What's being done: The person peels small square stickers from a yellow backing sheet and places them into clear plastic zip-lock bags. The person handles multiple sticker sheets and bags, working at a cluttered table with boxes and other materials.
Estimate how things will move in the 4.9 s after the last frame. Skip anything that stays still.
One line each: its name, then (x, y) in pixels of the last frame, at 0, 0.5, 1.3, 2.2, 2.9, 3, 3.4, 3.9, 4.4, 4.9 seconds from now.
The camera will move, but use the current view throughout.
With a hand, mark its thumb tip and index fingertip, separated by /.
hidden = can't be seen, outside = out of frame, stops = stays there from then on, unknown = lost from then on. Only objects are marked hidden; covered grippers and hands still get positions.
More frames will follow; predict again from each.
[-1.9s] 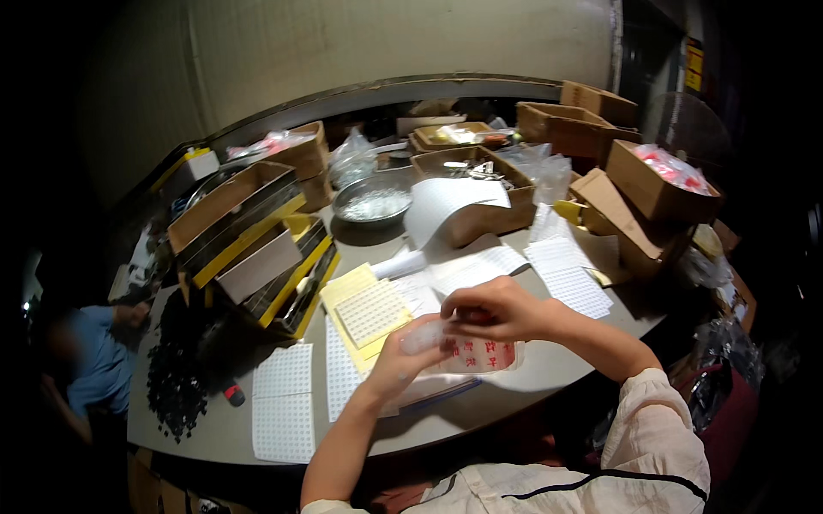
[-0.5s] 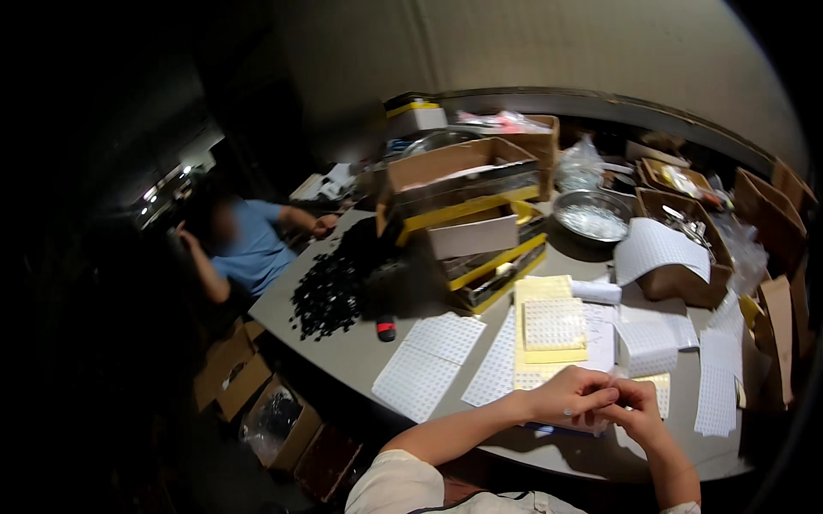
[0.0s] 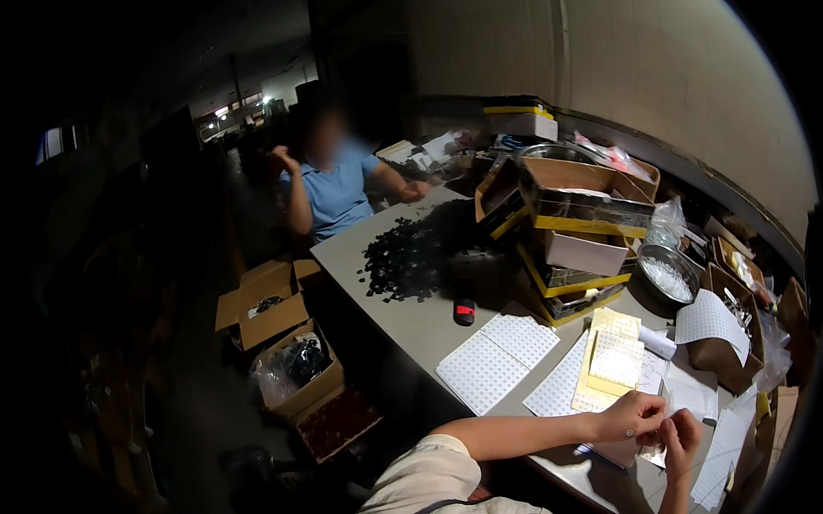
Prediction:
clear plastic wrapper with red print: (656, 434) (677, 404) (634, 395) (641, 384) (637, 386) (620, 424) (598, 462) (608, 464) (623, 479) (612, 460)
stack of clear zip-lock bags with red seals: (656, 430) (668, 403) (639, 394) (652, 385) (640, 386) (627, 415) (614, 437) (618, 443) (632, 449) (624, 435)
empty cardboard box with black and yellow sides: (517, 109) (517, 109) (517, 109) (517, 109) (517, 109) (517, 109) (517, 109) (521, 104) (521, 114) (526, 80)
left hand: (664, 414)/(655, 427) (665, 388)/(655, 396) (652, 425)/(647, 425) (644, 368)/(644, 351) (536, 270)/(540, 250) (475, 200)/(477, 189) (456, 161)/(455, 157) (530, 117)/(522, 98) (542, 125)/(534, 112) (519, 103)/(513, 95)
right hand: (666, 423)/(670, 431) (700, 401)/(697, 393) (636, 414)/(642, 390) (657, 397)/(649, 381) (642, 404)/(649, 387) (626, 431)/(637, 411) (619, 437)/(622, 430) (625, 453)/(626, 447) (637, 459)/(637, 450) (631, 440)/(633, 440)

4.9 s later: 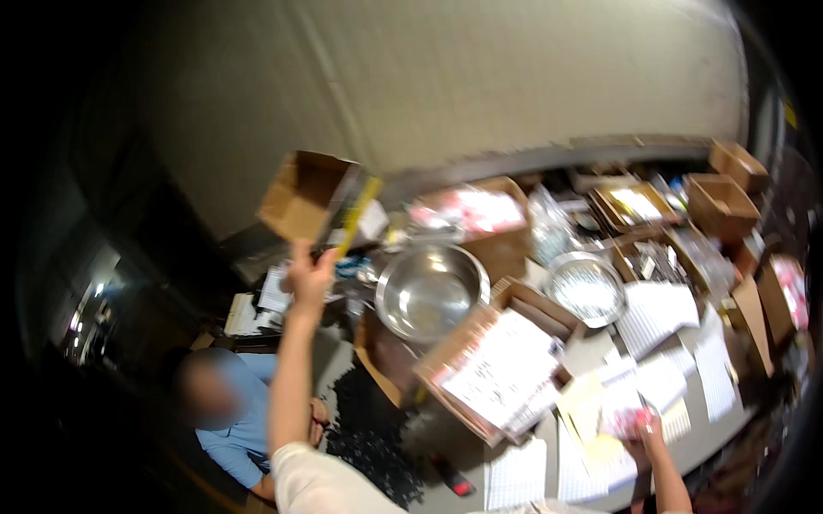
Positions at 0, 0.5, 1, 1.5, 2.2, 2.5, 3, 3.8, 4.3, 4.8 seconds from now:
clear plastic wrapper with red print: (625, 421) (599, 449) (686, 397) (692, 402) (699, 393) (673, 441) (612, 473) outside hidden hidden
stack of clear zip-lock bags with red seals: (625, 421) (613, 444) (706, 410) (717, 425) (718, 424) (698, 461) (721, 459) (657, 508) (729, 482) (656, 486)
empty cardboard box with black and yellow sides: (316, 203) (242, 371) outside outside (617, 511) (630, 505) (630, 505) (630, 505) (630, 510) (636, 513)
left hand: (331, 252)/(317, 246) (294, 498)/(251, 488) outside outside outside (672, 485)/(668, 476) outside/(607, 510) outside outside/(584, 513) (620, 481)/(625, 461)
right hand: (633, 420)/(634, 418) (619, 451)/(617, 435) (705, 420)/(702, 401) (714, 427)/(713, 413) (711, 423)/(710, 411) (698, 464)/(694, 448) (721, 452)/(711, 436) (666, 495)/(655, 489) (704, 481)/(698, 478) (666, 476)/(655, 463)

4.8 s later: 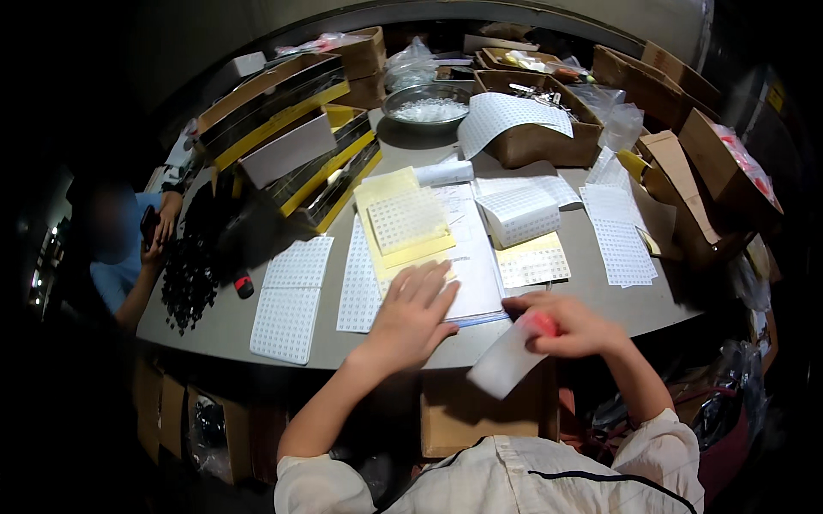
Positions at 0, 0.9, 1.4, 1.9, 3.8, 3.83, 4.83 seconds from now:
stack of clear zip-lock bags with red seals: (513, 356) (587, 303) (488, 308) (492, 306) (519, 288) stops
blue-backed notepad topped with sticker sheets: (430, 247) (419, 228) (416, 231) (438, 223) stops
curled white sticker sheet printed with 12s: (519, 212) (519, 212) (519, 212) (519, 212) (572, 321) (564, 332) (541, 359)
left hand: (449, 326)/(450, 286) (505, 319)/(512, 280) (388, 291)/(389, 274) (411, 245)/(386, 206) (527, 291)/(500, 202) (520, 305)/(496, 218) (506, 365)/(507, 336)
right hand: (534, 347)/(518, 322) (600, 305)/(594, 287) (500, 295)/(470, 259) (472, 331)/(450, 286) (646, 251)/(639, 208) (638, 257)/(622, 213) (551, 370)/(542, 338)

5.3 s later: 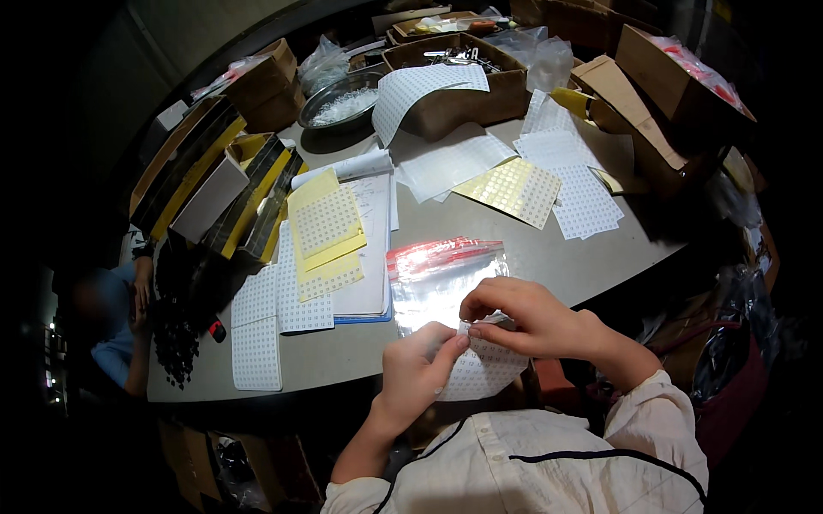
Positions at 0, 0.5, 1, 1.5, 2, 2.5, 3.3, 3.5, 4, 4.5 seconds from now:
curled white sticker sheet printed with 12s: (482, 362) (483, 360) (482, 363) (479, 362) (470, 356) (467, 357) (516, 374) (511, 359) (518, 347) (488, 348)
single clear zip-lock bag with red seal: hidden hidden hidden hidden hidden (464, 275) (507, 271) (556, 257) (557, 245) (557, 245)
left hand: (463, 340)/(458, 340) (467, 339)/(457, 342) (462, 333)/(455, 333) (459, 332)/(458, 327) (434, 334)/(434, 329) (428, 334)/(427, 330) (514, 335)/(513, 327) (497, 328)/(494, 321) (488, 328)/(485, 322) (479, 301)/(475, 296)
right hand: (479, 330)/(474, 313) (480, 329)/(475, 314) (476, 329)/(471, 315) (476, 329)/(471, 317) (500, 262)/(501, 260) (486, 276)/(490, 267) (535, 258)/(538, 248) (550, 249)/(550, 238) (492, 279)/(494, 263) (495, 355)/(489, 337)

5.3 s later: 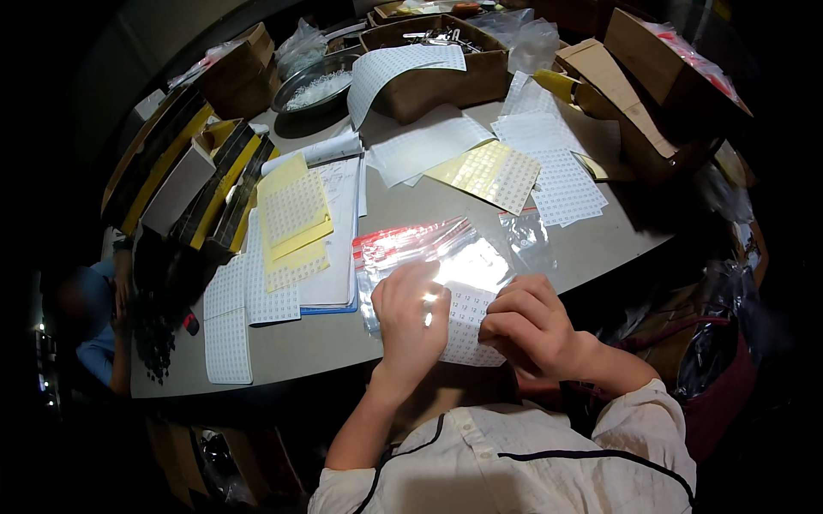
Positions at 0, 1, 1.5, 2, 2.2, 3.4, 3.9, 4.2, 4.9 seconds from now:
curled white sticker sheet printed with 12s: (473, 325) (480, 341) (480, 344) (467, 360) (465, 360) (464, 316) (405, 143) (423, 155) (423, 155)
yellow sticker sheet: (486, 175) (486, 175) (486, 175) (486, 175) (486, 175) (484, 172) (499, 174) (538, 160) (533, 194)
single clear zip-lock bag with red seal: hidden (467, 258) (488, 251) (494, 247) (497, 247) (514, 251) stops
left hand: (444, 296)/(440, 285) (445, 318)/(442, 314) (451, 322)/(447, 319) (456, 330)/(456, 325) (454, 328)/(452, 325) (405, 309)/(407, 304) (351, 145)/(363, 147) (362, 153)/(360, 149) (510, 294)/(507, 241)
right hand: (493, 338)/(490, 328) (503, 299)/(500, 287) (531, 275)/(525, 264) (507, 262)/(505, 251) (496, 261)/(494, 247) (511, 175)/(520, 142) (519, 153)/(521, 142) (568, 127)/(562, 123) (613, 251)/(632, 186)

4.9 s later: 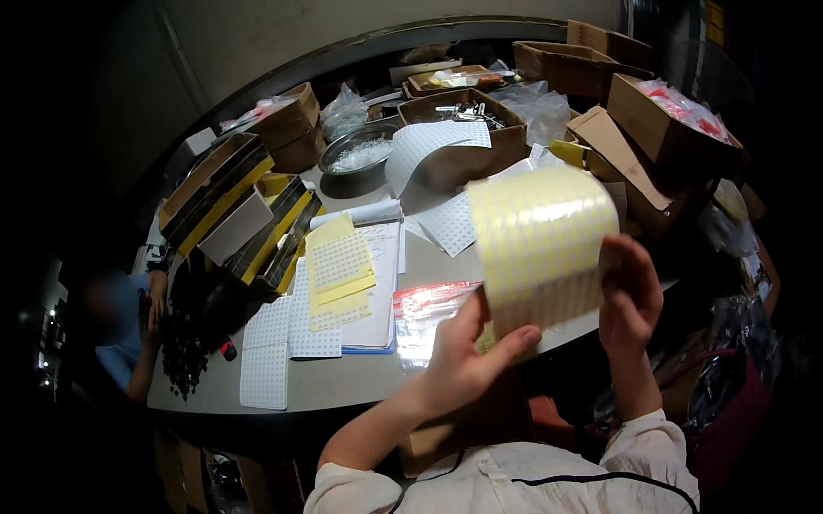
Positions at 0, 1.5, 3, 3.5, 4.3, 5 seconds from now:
yellow sticker sheet: (540, 252) (489, 392) (511, 380) (507, 376) (500, 368) (492, 394)
single clear zip-lock bag with red seal: hidden hidden (487, 316) (498, 308) (504, 308) (508, 299)
left hand: (524, 330)/(521, 290) (472, 375)/(469, 369) (512, 385)/(510, 371) unknown
right hand: (608, 294)/(619, 238) (505, 377)/(501, 365) (515, 325)/(513, 318) (521, 309)/(527, 291) (521, 301)/(526, 286) (515, 362)/(509, 350)

